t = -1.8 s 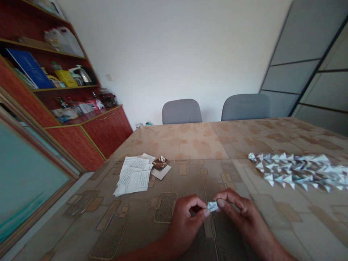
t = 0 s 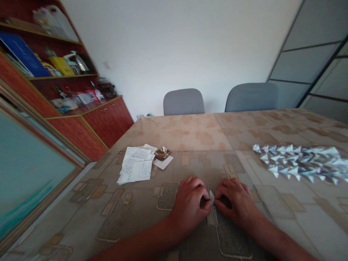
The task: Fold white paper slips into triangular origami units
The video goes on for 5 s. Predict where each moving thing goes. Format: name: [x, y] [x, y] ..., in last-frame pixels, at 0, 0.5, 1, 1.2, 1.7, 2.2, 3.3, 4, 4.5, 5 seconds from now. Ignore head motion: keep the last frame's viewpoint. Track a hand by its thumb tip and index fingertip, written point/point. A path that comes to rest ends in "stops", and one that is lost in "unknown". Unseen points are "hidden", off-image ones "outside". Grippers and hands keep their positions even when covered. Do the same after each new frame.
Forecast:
small folded white paper slip: [212, 196] [212, 198] [212, 196] [211, 196] [211, 194] [210, 200] [210, 197] [212, 197] [212, 191] [214, 187]
left hand: [206, 201]/[207, 202] [210, 201]/[212, 204] [215, 201]/[210, 204] [213, 198]/[208, 203] [213, 199]/[208, 203] [209, 196]/[209, 202] [205, 194]/[207, 197] [212, 195]/[212, 198] [211, 197]/[212, 202] [214, 194]/[213, 192]
right hand: [219, 200]/[217, 203] [221, 198]/[217, 199] [218, 197]/[218, 202] [218, 199]/[218, 202] [211, 195]/[217, 203] [213, 199]/[213, 203] [214, 192]/[216, 201] [215, 192]/[220, 203] [217, 192]/[218, 200] [219, 188]/[219, 195]

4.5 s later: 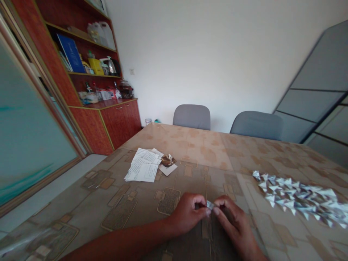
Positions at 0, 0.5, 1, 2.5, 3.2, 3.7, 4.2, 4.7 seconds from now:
small folded white paper slip: [210, 206] [212, 202] [213, 206] [216, 206] [216, 209] stops
left hand: [208, 212]/[209, 217] [212, 209]/[211, 207] [212, 209]/[206, 201] [214, 209]/[209, 215] [213, 211]/[208, 215] [214, 214]/[210, 218] stops
right hand: [215, 207]/[215, 215] [217, 203]/[216, 211] [217, 207]/[213, 209] [216, 211]/[213, 203] [219, 214]/[217, 202] [218, 212]/[212, 207] stops

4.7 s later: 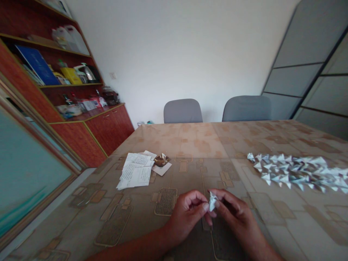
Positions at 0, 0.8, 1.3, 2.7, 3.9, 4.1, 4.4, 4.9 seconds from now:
left hand: [210, 204]/[208, 210] [212, 205]/[208, 211] [207, 208]/[204, 212] [206, 201]/[204, 203] [204, 200]/[202, 202] [205, 199]/[202, 202] [206, 195]/[203, 200] [206, 195]/[203, 200]
right hand: [213, 201]/[207, 200] [213, 204]/[209, 203] [212, 203]/[210, 206] [211, 205]/[209, 207] [208, 209]/[208, 207] [209, 207]/[208, 208] [210, 206]/[207, 204] [210, 209]/[206, 206]

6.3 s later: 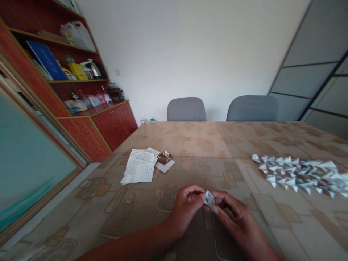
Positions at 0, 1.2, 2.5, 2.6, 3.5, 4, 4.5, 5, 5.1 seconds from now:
small folded white paper slip: [209, 199] [210, 200] [215, 202] [215, 202] [213, 204] [209, 202] [206, 202] [210, 205] [213, 205]
left hand: [209, 196]/[208, 198] [211, 197]/[209, 198] [215, 201]/[213, 202] [216, 203]/[213, 201] [213, 202]/[209, 201] [210, 200]/[205, 201] [207, 200]/[207, 199] [211, 204]/[210, 200] [213, 208]/[212, 200]
right hand: [212, 206]/[208, 202] [214, 206]/[207, 199] [216, 206]/[211, 199] [216, 203]/[214, 203] [218, 208]/[214, 205] [215, 209]/[209, 202] [214, 210]/[209, 204] [216, 209]/[210, 206] [217, 206]/[213, 207]

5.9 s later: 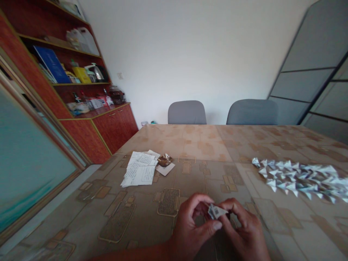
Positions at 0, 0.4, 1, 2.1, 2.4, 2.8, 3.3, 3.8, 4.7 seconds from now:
small folded white paper slip: [216, 212] [218, 214] [216, 218] [215, 219] [215, 219] [213, 219] stops
left hand: [220, 226]/[213, 207] [215, 216]/[214, 210] [214, 219]/[215, 209] [216, 219]/[213, 214] [216, 216]/[215, 212] [214, 215]/[213, 213] [212, 215]/[212, 212] [213, 212]/[210, 214] [215, 214]/[210, 211]

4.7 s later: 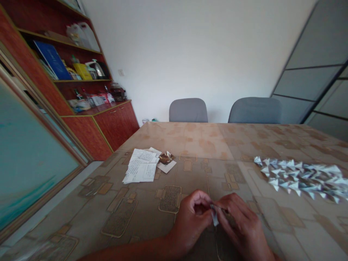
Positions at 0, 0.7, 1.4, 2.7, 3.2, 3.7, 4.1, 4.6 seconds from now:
small folded white paper slip: [214, 215] [212, 207] [212, 206] [213, 216] [214, 211] [213, 212] [215, 214] [216, 213]
left hand: [217, 212]/[211, 208] [212, 200]/[208, 204] [212, 199]/[209, 204] [211, 209]/[212, 215] [213, 204]/[211, 212] [214, 203]/[212, 211] stops
right hand: [220, 208]/[215, 215] [223, 209]/[217, 207] [221, 204]/[218, 210] [219, 210]/[215, 217] [223, 205]/[217, 207] [217, 206]/[215, 211] [216, 206]/[216, 215] [217, 205]/[218, 216]

